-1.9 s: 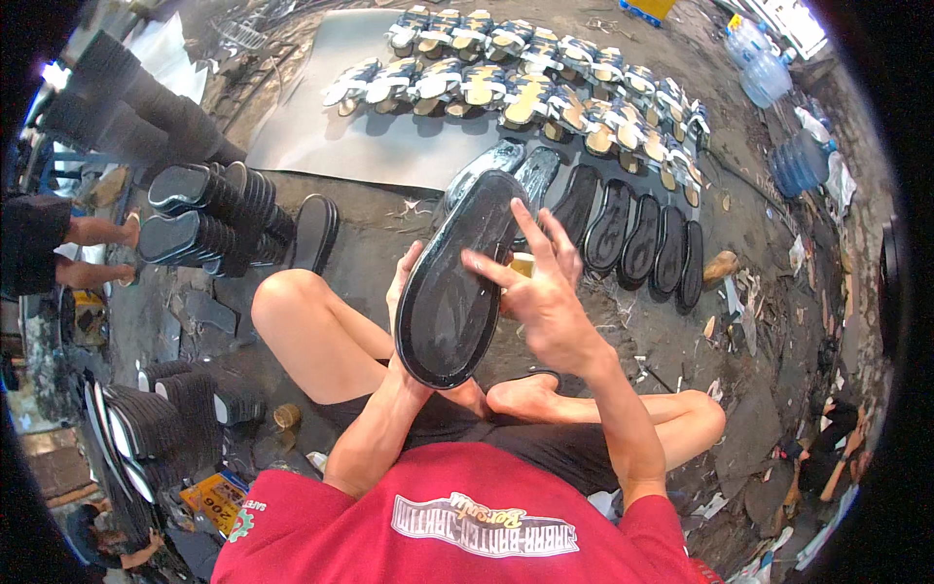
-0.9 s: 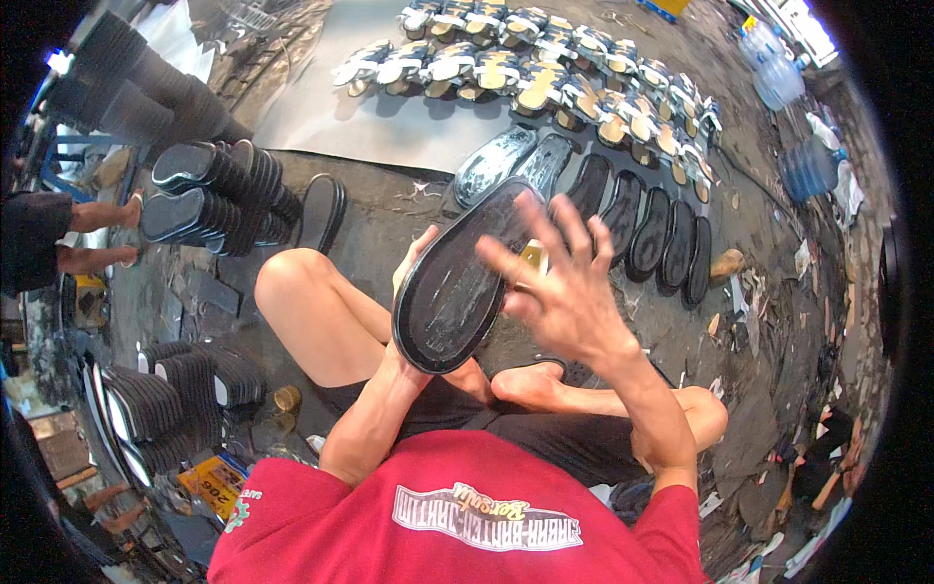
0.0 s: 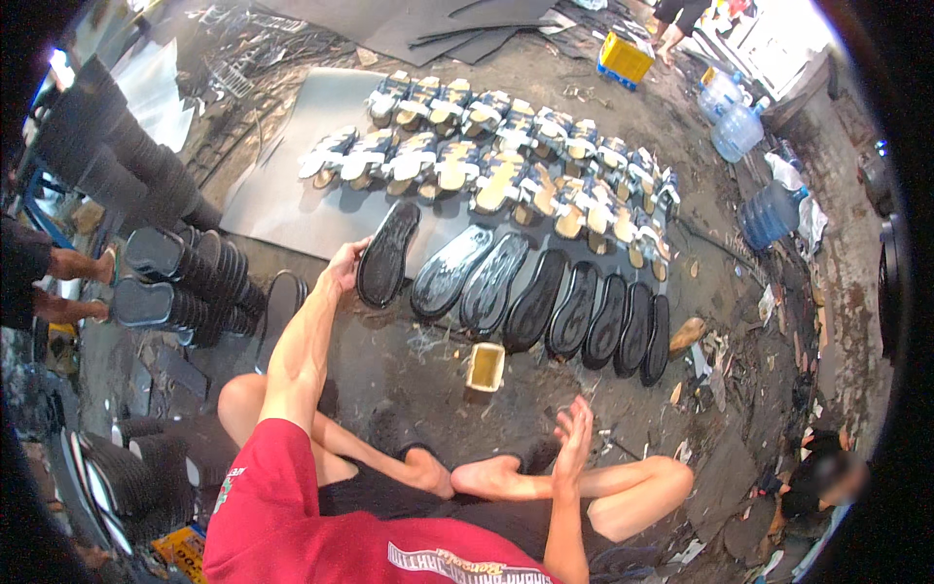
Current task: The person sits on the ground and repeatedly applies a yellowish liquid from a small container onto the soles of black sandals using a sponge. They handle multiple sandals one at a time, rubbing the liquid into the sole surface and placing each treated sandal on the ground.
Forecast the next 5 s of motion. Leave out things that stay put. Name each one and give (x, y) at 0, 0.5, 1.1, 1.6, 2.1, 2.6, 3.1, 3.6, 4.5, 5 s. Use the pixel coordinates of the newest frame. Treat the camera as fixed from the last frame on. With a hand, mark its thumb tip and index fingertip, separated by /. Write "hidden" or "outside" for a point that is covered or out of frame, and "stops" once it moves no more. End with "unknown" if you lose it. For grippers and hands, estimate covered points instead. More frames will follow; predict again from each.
black sandal sole: (387, 255) (411, 255) (415, 262) stops
black sandal sole: (280, 314) (280, 314) (280, 314) (279, 299) (310, 348) (528, 451) (521, 456) (529, 502) (486, 517) (469, 505)
left hand: (370, 238)/(385, 243) (390, 239)/(397, 238) (289, 299)/(270, 262) (286, 327)/(252, 308) (252, 251)/(295, 196) (433, 403)/(487, 337) (439, 433)/(488, 364) (425, 412)/(481, 400) (426, 367)/(498, 366) (431, 358)/(497, 355)
right hand: (583, 413)/(578, 399) (556, 398)/(556, 384) (469, 379)/(485, 362) (501, 365)/(500, 362) (654, 319)/(587, 315) (499, 436)/(527, 334) (467, 466)/(524, 352) (482, 434)/(509, 345) (499, 434)/(499, 347) unknown

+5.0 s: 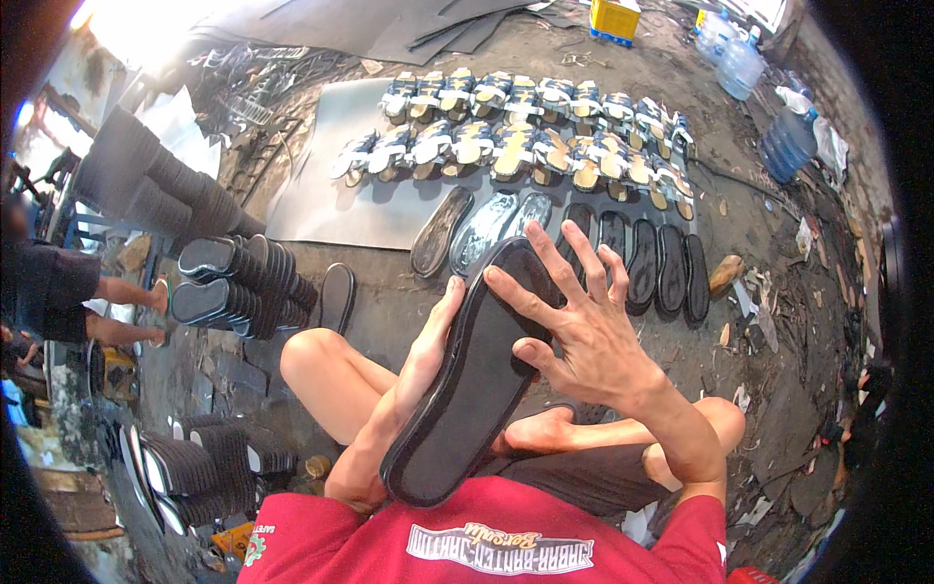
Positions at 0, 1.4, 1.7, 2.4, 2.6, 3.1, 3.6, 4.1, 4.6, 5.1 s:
black sandal sole: (473, 374) (422, 328) (424, 345) (469, 313) (453, 308) (465, 325) (466, 326) (471, 330) (491, 342) (461, 324)
left hand: (447, 279)/(511, 275) (373, 292)/(442, 280) (379, 317)/(442, 309) (429, 305)/(470, 291) (429, 298)/(470, 285) (435, 304)/(468, 290) (436, 303)/(472, 291) (439, 311)/(466, 296) (467, 338)/(491, 310) (402, 328)/(428, 263)

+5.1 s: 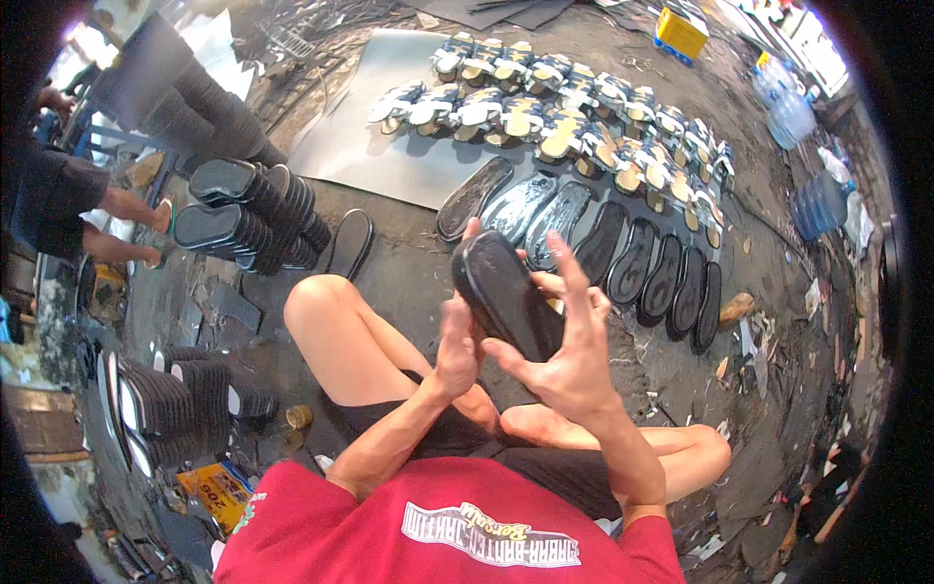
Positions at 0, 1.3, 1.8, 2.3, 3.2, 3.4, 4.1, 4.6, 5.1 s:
black sandal sole: (508, 299) (476, 361) (467, 358) (453, 288) (486, 304) (506, 310) (497, 320) (497, 320) (497, 329)
left hand: (444, 291)/(477, 226) (469, 248)/(528, 246) (464, 242)/(517, 239) (397, 223)/(459, 223) (450, 274)/(507, 274) (456, 280)/(510, 274) (464, 280)/(509, 278) (458, 277)/(506, 272) (469, 280)/(510, 275)
right hand: (494, 353)/(554, 241) (514, 310)/(504, 251) (499, 340)/(481, 277) (576, 269)/(569, 232) (619, 276)/(548, 273) (534, 303)/(529, 258) unknown

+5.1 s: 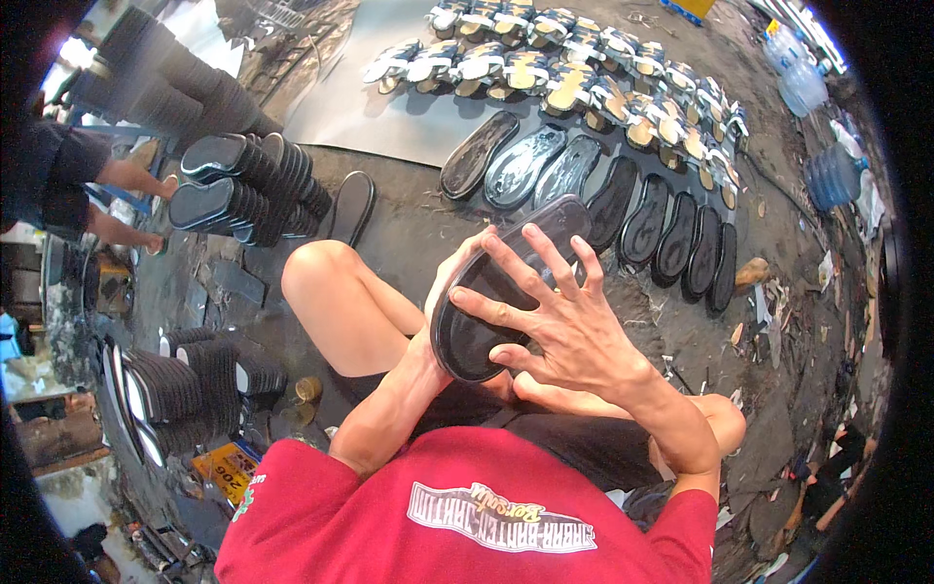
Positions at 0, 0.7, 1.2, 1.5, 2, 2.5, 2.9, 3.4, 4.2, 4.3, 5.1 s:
black sandal sole: (506, 289) (509, 298) (503, 254) (489, 256) (463, 211) (366, 94) (427, 141) (438, 146) stops
black sandal sole: (352, 209) (352, 209) (352, 209) (352, 209) (352, 209) (352, 209) hidden hidden (267, 121) (263, 118) (548, 249)
left hand: (475, 237)/(518, 231) (492, 249)/(530, 238) (450, 223)/(495, 219) (440, 232)/(489, 223) (426, 208)/(481, 198) (343, 102)/(375, 105) (410, 136)/(415, 130) (387, 171)/(362, 151) (274, 122)/(266, 109) (264, 112)/(267, 93) (495, 299)/(569, 198)
right hand: (485, 360)/(461, 300) (528, 401)/(486, 357) (496, 344)/(481, 295) (511, 290)/(502, 243) (495, 245)/(484, 215) (624, 252)/(621, 240) (630, 284)/(625, 281) (572, 278)/(584, 265) (602, 258)/(565, 276) (619, 251)/(573, 268) (567, 287)/(586, 193)

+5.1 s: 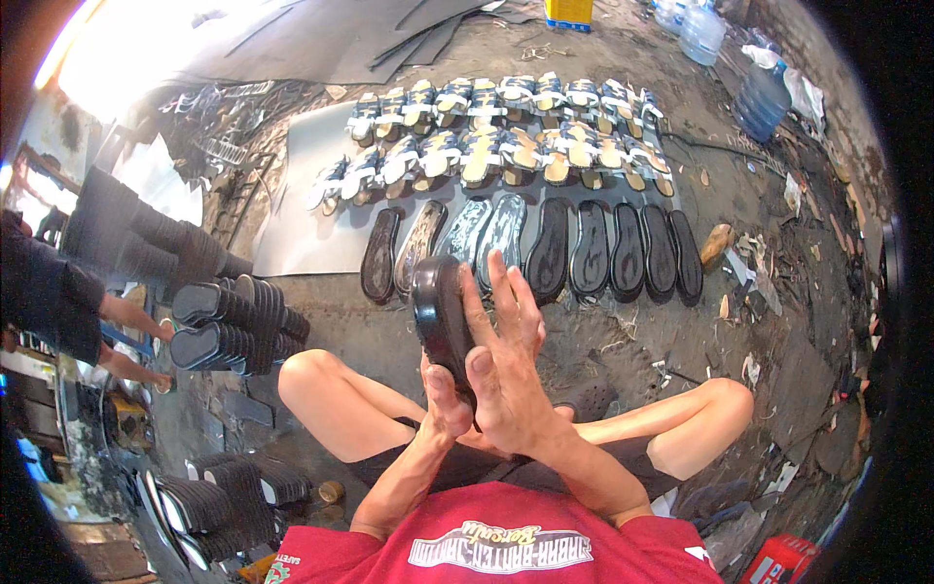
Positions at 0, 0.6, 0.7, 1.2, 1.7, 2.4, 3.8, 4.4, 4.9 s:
black sandal sole: (445, 328) (463, 361) (465, 365) (460, 379) (445, 383) (436, 388) (407, 335) (421, 313) (444, 316)
left hand: (409, 381)/(462, 277) (414, 346)/(460, 320) (414, 342)/(463, 318) (402, 320)/(469, 300) (397, 307)/(463, 291) (408, 305)/(472, 297) (362, 304)/(414, 294) (393, 302)/(436, 288) (408, 312)/(449, 297)
right hand: (464, 355)/(468, 270) (463, 328)/(458, 258) (466, 326)/(458, 259) (472, 323)/(453, 260) (466, 341)/(442, 284) (464, 376)/(437, 322) (509, 331)/(517, 321) (560, 289)/(509, 316) (460, 412)/(451, 347)

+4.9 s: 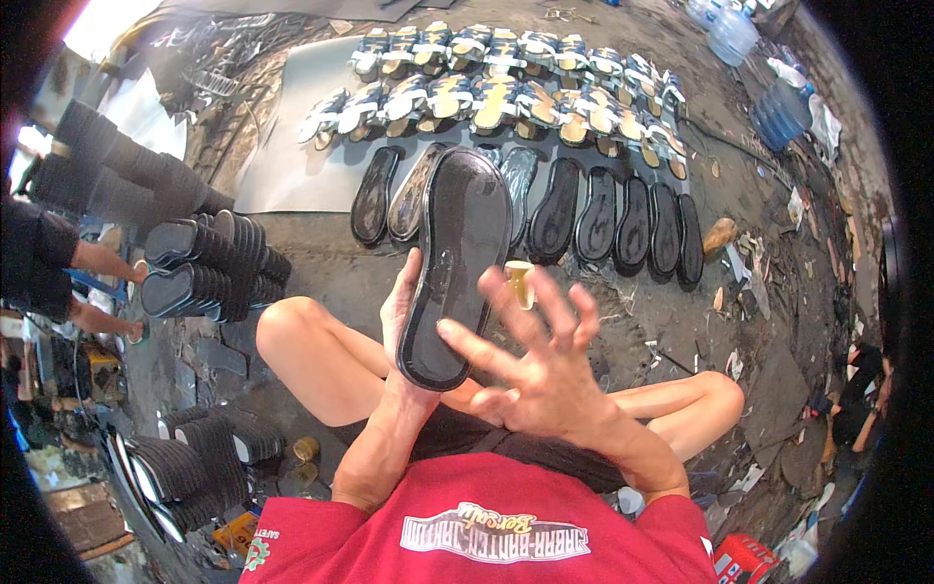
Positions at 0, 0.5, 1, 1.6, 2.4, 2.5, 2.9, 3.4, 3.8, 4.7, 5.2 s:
black sandal sole: (457, 269) (463, 288) (466, 293) (497, 315) (459, 329) (460, 330) (468, 338) (454, 365) (441, 370) (418, 312) (431, 299)
left hand: (413, 260)/(462, 248) (428, 268)/(469, 258) (430, 267)/(472, 251) (441, 294)/(482, 269) (379, 285)/(416, 220) (387, 288)/(419, 222) (404, 269)/(444, 217) (407, 248)/(475, 233) (414, 246)/(475, 238) (363, 287)/(411, 266) (387, 274)/(446, 260)
right hand: (471, 382)/(464, 305) (475, 348)/(457, 283) (459, 381)/(430, 326) (467, 411)/(415, 392) (443, 347)/(443, 259) (442, 340)/(441, 256) (448, 327)/(441, 248) (464, 319)/(445, 251) (467, 341)/(441, 273) (504, 293)/(508, 280) (571, 254)/(525, 252)

